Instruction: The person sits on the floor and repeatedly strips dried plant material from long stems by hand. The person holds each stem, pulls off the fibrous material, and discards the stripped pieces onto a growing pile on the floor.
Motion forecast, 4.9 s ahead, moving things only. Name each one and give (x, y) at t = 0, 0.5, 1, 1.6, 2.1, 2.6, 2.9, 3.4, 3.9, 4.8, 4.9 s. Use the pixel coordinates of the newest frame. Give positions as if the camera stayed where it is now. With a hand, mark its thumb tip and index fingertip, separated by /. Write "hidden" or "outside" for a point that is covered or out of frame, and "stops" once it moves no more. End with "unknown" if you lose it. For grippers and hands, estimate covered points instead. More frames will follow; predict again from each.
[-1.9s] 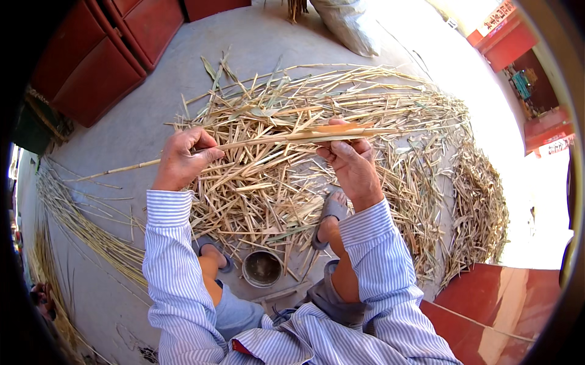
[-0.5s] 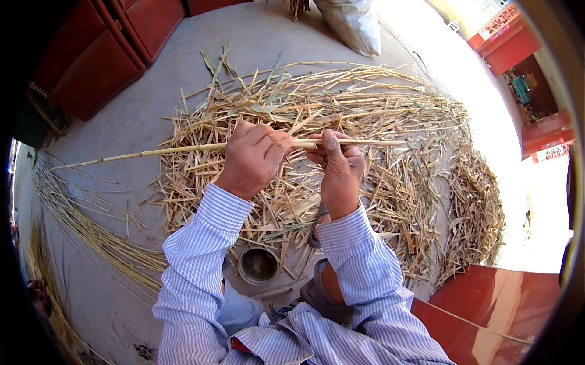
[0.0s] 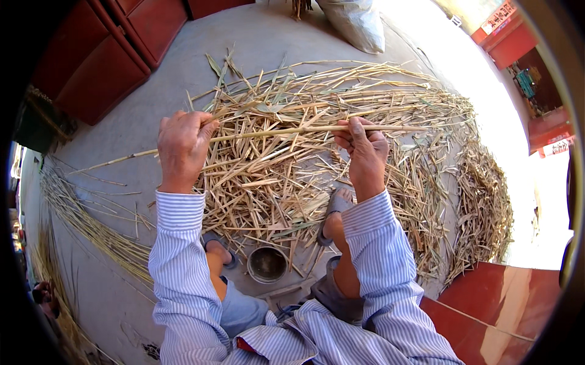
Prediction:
thin dried reed stem: (229, 138) (235, 139) (217, 145) (223, 140) (206, 145) (221, 141) (219, 145) (194, 142) (175, 159) (197, 154) (199, 153)
short tan husk piece: hidden hidden (288, 140) (137, 109) hidden hidden hidden hidden hidden hidden hidden
left hand: (211, 121)/(202, 114) (246, 145)/(238, 141) (294, 145)/(287, 138) (155, 111)/(159, 113) (255, 146)/(248, 139) (228, 122)/(222, 117) (272, 141)/(259, 131) (283, 136)/(273, 133) (272, 143)/(263, 142) (272, 157)/(265, 148) (283, 157)/(276, 148)
right hand: (357, 119)/(351, 118) (351, 121)/(344, 120) (342, 130)/(327, 129) (352, 121)/(342, 126) (354, 122)/(342, 128) (353, 125)/(341, 129) (340, 130)/(330, 127) (322, 133)/(317, 125) (319, 139)/(312, 131) (328, 138)/(314, 135) (327, 138)/(314, 134)

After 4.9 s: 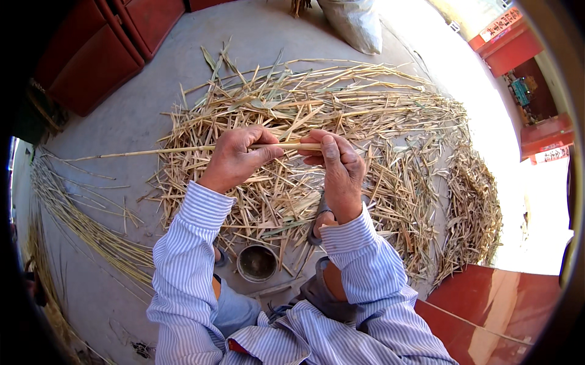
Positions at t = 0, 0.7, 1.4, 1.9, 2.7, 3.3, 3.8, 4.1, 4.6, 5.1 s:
thin dried reed stem: (192, 148) (179, 155) (114, 214) hidden hidden hidden hidden hidden hidden hidden
long thick reed stem: hidden hidden hidden hidden hidden hidden hidden (324, 125) (368, 121) (371, 132)
left hand: (279, 154)/(272, 145) (243, 117)/(227, 108) (180, 215)/(176, 210) (129, 298)/(125, 293) (226, 214)/(220, 201) (224, 240)/(221, 216) (223, 244)/(226, 219) (223, 241)/(225, 218) (219, 232)/(214, 217) (287, 200)/(290, 180)
right hand: (327, 137)/(312, 133) (315, 142)/(302, 136) (312, 141)/(305, 136) (285, 170)/(288, 158) (271, 186)/(277, 182) (244, 151)/(240, 156) (285, 131)/(289, 132) (289, 135)/(292, 134) (324, 120)/(325, 122) (323, 129)/(316, 130)

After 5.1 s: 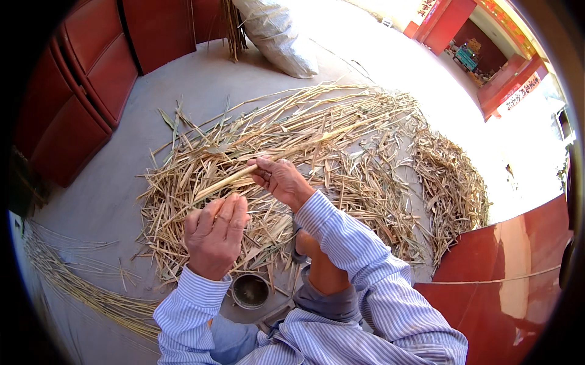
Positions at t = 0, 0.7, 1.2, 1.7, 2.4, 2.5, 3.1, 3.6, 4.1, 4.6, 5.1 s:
long thick reed stem: (302, 146) (236, 167) (232, 171) (229, 169) (234, 165) (229, 168) (235, 167) (236, 168) (229, 172) (233, 172) (245, 167)
curled dry leaf sheath: hidden (138, 212) (85, 168) hidden hidden hidden hidden hidden hidden hidden hidden
left hand: (241, 215)/(236, 198) (175, 204)/(166, 192) (102, 180)/(102, 184) (178, 198)/(171, 192) (161, 207)/(152, 203) (151, 215)/(143, 212) (184, 205)/(179, 202) (205, 192)/(194, 186) (135, 179)/(132, 182) (198, 195)/(187, 188) (206, 200)/(195, 187)
right hand: (262, 156)/(258, 158) (278, 142)/(271, 148) (269, 145)/(268, 153) (270, 143)/(267, 151) (283, 135)/(279, 144) (290, 136)/(287, 143) (270, 143)/(266, 144) (258, 151)/(255, 151) (288, 138)/(283, 140) (290, 139)/(285, 140) (300, 135)/(297, 139)

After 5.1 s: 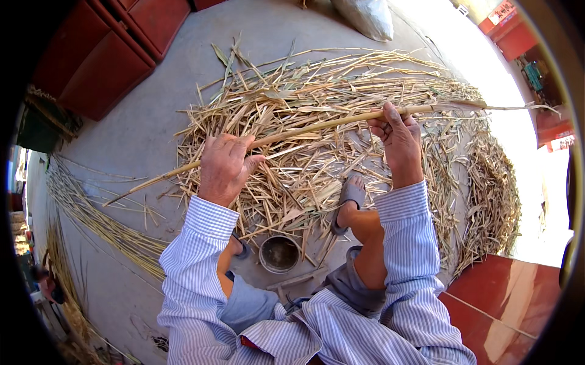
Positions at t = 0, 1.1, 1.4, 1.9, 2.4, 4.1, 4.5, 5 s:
long thick reed stem: (320, 126) (330, 119) (332, 119) (345, 113) (355, 111) (320, 127) (311, 128) (302, 122)
broad brown leaf sheath: hidden hidden hidden hidden hidden (281, 123) (273, 129) (212, 95)
left hand: (263, 155)/(252, 138) (278, 139)/(263, 136) (283, 139)/(267, 137) (286, 139)/(269, 139) (290, 145)/(273, 145) (261, 139)/(251, 136) (281, 141)/(269, 131) (217, 110)/(198, 111)
right hand: (391, 105)/(385, 108) (309, 130)/(301, 128) (313, 128)/(303, 123) (320, 126)/(311, 117) (324, 129)/(314, 122) (364, 107)/(358, 112) (355, 107)/(349, 121) (362, 105)/(357, 118)

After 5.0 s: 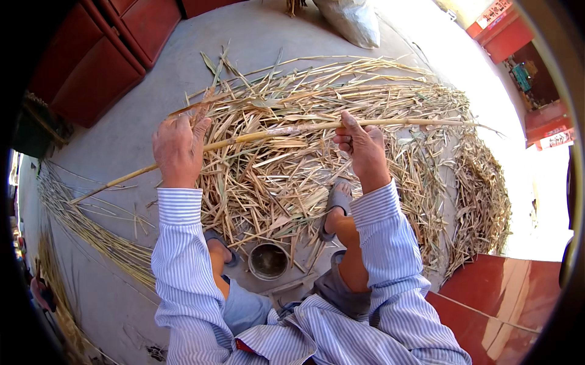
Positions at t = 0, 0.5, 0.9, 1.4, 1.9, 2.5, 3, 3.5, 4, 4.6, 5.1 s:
long thick reed stem: (288, 130) (319, 125) (305, 129) (319, 134) (299, 138) (299, 137) (324, 138) (326, 141) (319, 135) (349, 123) (370, 110)
long tan leaf sheath: hidden (386, 112) (301, 107) (281, 128) (171, 109) hidden hidden hidden hidden hidden hidden
left hand: (206, 120)/(187, 121) (183, 150)/(177, 146) (248, 144)/(238, 141) (269, 142)/(261, 139) (168, 106)/(170, 115) (274, 153)/(264, 138) (272, 156)/(261, 152) (236, 126)/(231, 129) (251, 154)/(236, 143) (287, 144)/(273, 144) (286, 146)/(270, 152)
right hand: (346, 112)/(341, 126) (387, 110)/(380, 117) (345, 116)/(338, 117) (325, 126)/(320, 126) (364, 120)/(358, 122) (374, 118)/(367, 124) (374, 118)/(367, 123) (380, 119)/(375, 126) (413, 115)/(407, 121) (328, 133)/(320, 130) (322, 137)/(317, 128)

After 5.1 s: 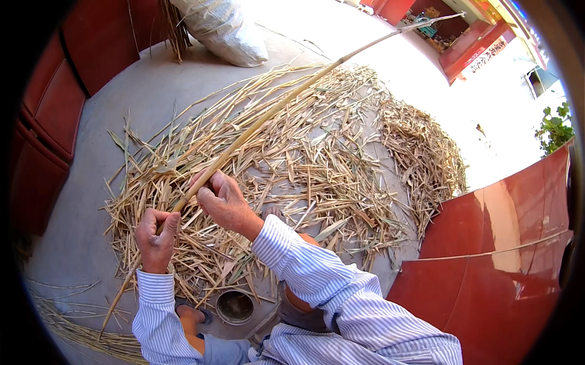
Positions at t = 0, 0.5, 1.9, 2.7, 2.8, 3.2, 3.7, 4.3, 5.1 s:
long thick reed stem: (238, 143) (217, 160) (203, 185) (198, 192) (199, 190) (184, 182) (166, 202) (205, 175) (216, 174)
left hand: (176, 212)/(168, 222) (169, 212)/(165, 224) (158, 229)/(151, 239) (132, 210)/(132, 215) (113, 207)/(117, 211) (164, 213)/(145, 194) (134, 197)/(126, 199) (169, 208)/(161, 200) (176, 209)/(169, 202)
right hand: (201, 191)/(195, 185) (197, 188)/(192, 184) (248, 148)/(237, 143) (232, 162)/(226, 160) (238, 158)/(233, 156) (249, 144)/(244, 143) (253, 145)/(248, 149) (216, 164)/(213, 165) (233, 159)/(230, 159)

